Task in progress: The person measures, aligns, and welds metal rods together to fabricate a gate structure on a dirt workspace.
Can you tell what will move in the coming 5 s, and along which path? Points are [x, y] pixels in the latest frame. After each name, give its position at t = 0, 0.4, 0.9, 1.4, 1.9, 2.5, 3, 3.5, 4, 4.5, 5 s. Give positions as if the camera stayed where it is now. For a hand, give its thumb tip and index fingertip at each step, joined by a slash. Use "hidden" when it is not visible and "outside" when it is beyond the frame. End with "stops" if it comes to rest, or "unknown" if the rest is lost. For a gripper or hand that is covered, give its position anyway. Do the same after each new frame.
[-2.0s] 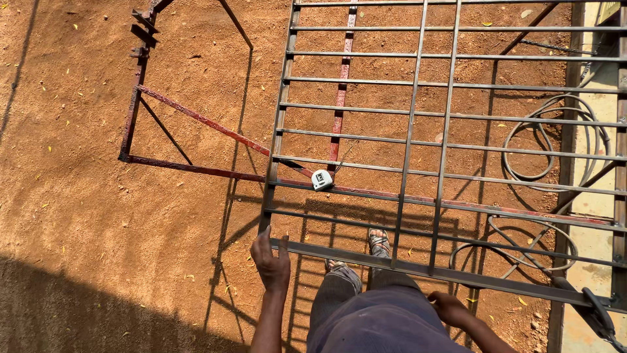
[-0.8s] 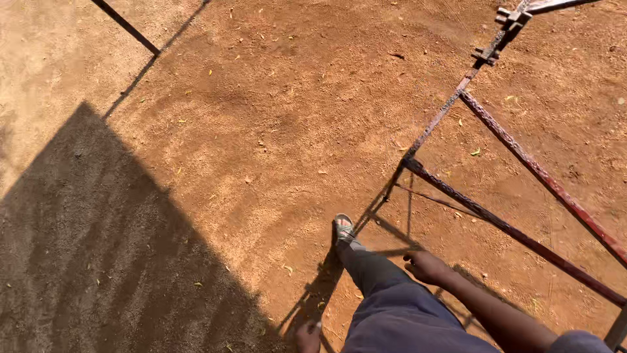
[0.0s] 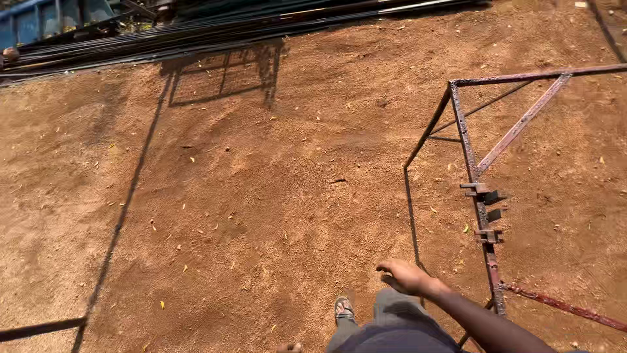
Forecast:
left hand: [305, 323]/[301, 324] [294, 192]/[290, 194] [354, 94]/[349, 98] outside outside outside outside outside outside outside outside
right hand: [383, 282]/[380, 274] [405, 199]/[407, 198] [438, 21]/[437, 22] outside outside outside outside outside outside outside outside

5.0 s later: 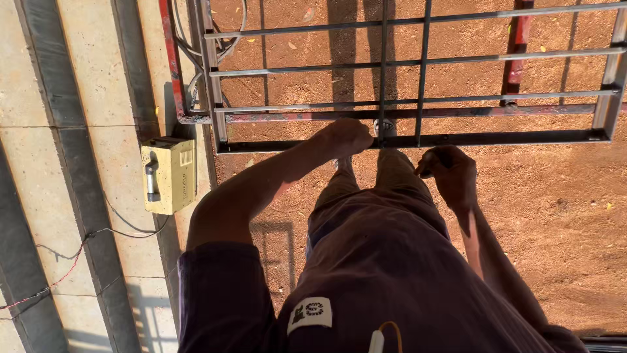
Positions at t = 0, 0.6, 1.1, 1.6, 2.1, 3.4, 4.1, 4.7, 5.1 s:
short metal spacer piece: [422, 170] [413, 169] hidden hidden hidden hidden [428, 148] [608, 253] outside
short metal spacer piece: hidden hidden hidden hidden hidden [374, 140] [385, 132] [581, 229] outside
left hand: [361, 146]/[352, 148] [357, 146]/[353, 144] [355, 147]/[352, 145] [355, 147]/[350, 146] [355, 147]/[356, 140] [361, 139]/[359, 136] [375, 141]/[382, 141] [580, 228]/[580, 234] outside
right hand: [428, 154]/[425, 156] [415, 143]/[409, 141] [374, 78]/[387, 87] [376, 77]/[386, 88] [380, 78]/[388, 91] [378, 77]/[386, 89] [441, 131]/[432, 119] [614, 259]/[608, 244] outside

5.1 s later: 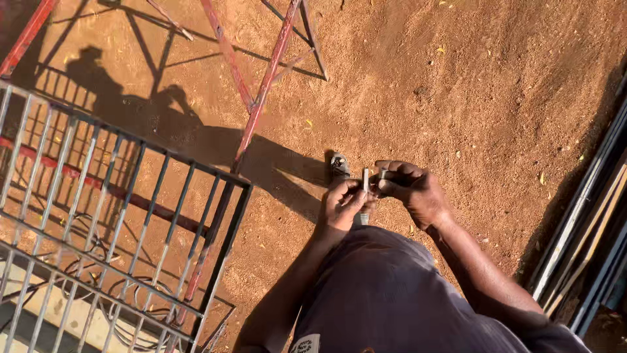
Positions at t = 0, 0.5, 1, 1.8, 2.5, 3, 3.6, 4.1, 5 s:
short metal spacer piece: [383, 177] outside outside outside outside outside outside outside outside
short metal spacer piece: [365, 180] outside outside outside outside outside outside outside outside
left hand: [361, 192]/[367, 190] outside outside outside outside outside outside outside outside
right hand: [382, 184]/[381, 174] outside outside outside outside outside outside outside outside

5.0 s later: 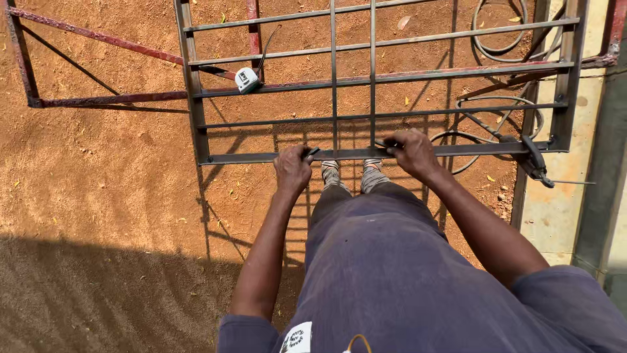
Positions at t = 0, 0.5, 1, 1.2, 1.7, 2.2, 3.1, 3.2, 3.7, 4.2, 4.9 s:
short metal spacer piece: [312, 153] [340, 132] [370, 118] [371, 116] [372, 118] [369, 119] [323, 147] [323, 148] [330, 146] [335, 150] [335, 150]
left hand: [310, 153]/[310, 151] [349, 134]/[342, 139] [374, 124]/[364, 134] [375, 124]/[365, 132] [380, 125]/[370, 131] [378, 126]/[369, 133] [319, 147]/[321, 143] [319, 149]/[319, 143] [332, 149]/[336, 144] [320, 148]/[321, 142] [250, 87]/[256, 68]
right hand: [389, 146]/[386, 143] [388, 146]/[387, 147] [389, 143]/[388, 144] [385, 144]/[384, 146] [389, 142]/[383, 132] [401, 144]/[399, 131] [344, 141]/[330, 137] [347, 138]/[331, 137] [346, 142]/[335, 139] [361, 137]/[336, 129] [415, 165]/[413, 155]

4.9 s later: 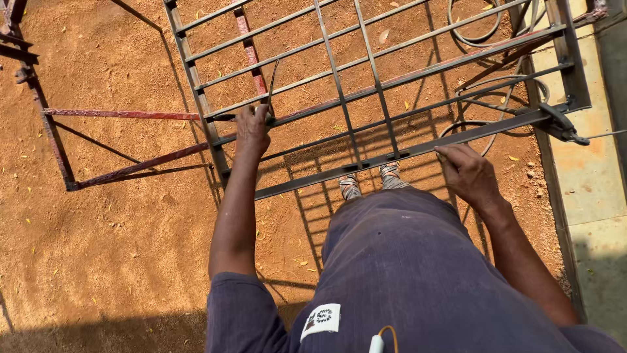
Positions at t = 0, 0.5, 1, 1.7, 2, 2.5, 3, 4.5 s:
white and green tape measure: [257, 114] [371, 149] [379, 158] [307, 157] [326, 147] stops
left hand: [266, 129]/[268, 110] [360, 127]/[357, 136] [397, 177]/[387, 128] [322, 155]/[313, 156] [338, 149]/[329, 150] stops
right hand: [443, 160]/[438, 151] [369, 161]/[369, 131] [383, 154]/[377, 150] [483, 105]/[472, 108] [470, 105]/[468, 104] [488, 99]/[487, 102] [490, 101]/[489, 104] [393, 148]/[400, 149]

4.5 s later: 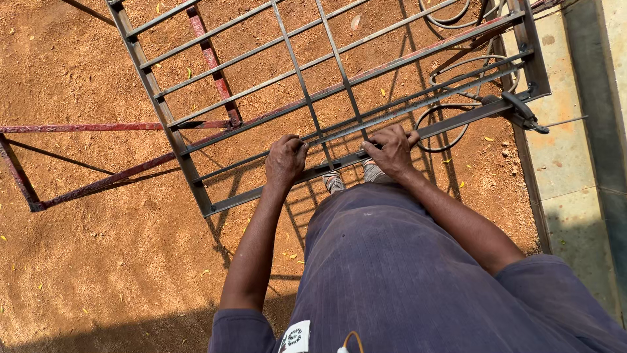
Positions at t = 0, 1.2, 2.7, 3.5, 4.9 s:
white and green tape measure: [297, 146] [296, 146] [296, 148] [296, 147] [281, 158]
left hand: [308, 147]/[302, 147] [308, 147]/[301, 147] [308, 147]/[302, 148] [308, 146]/[302, 147] [296, 154]/[284, 137]

